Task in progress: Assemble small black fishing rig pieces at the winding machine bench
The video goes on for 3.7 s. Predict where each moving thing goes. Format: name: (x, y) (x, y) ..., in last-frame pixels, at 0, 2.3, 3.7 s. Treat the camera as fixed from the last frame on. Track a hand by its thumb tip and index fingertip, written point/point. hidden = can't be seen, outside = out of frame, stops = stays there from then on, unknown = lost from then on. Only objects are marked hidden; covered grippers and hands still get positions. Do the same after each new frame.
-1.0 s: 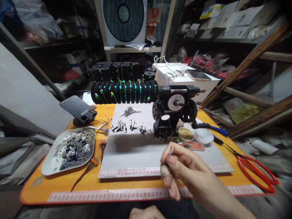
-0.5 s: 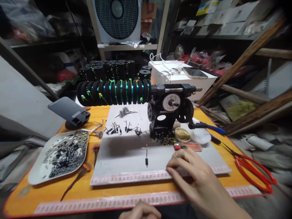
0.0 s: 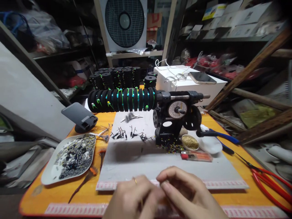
small black fishing rig piece: hidden (146, 146) (137, 147)
left hand: (158, 181)/(164, 201) (143, 154)/(145, 161) (129, 137)/(131, 139)
right hand: (159, 181)/(156, 181) (161, 168)/(153, 155) (152, 151)/(150, 155)

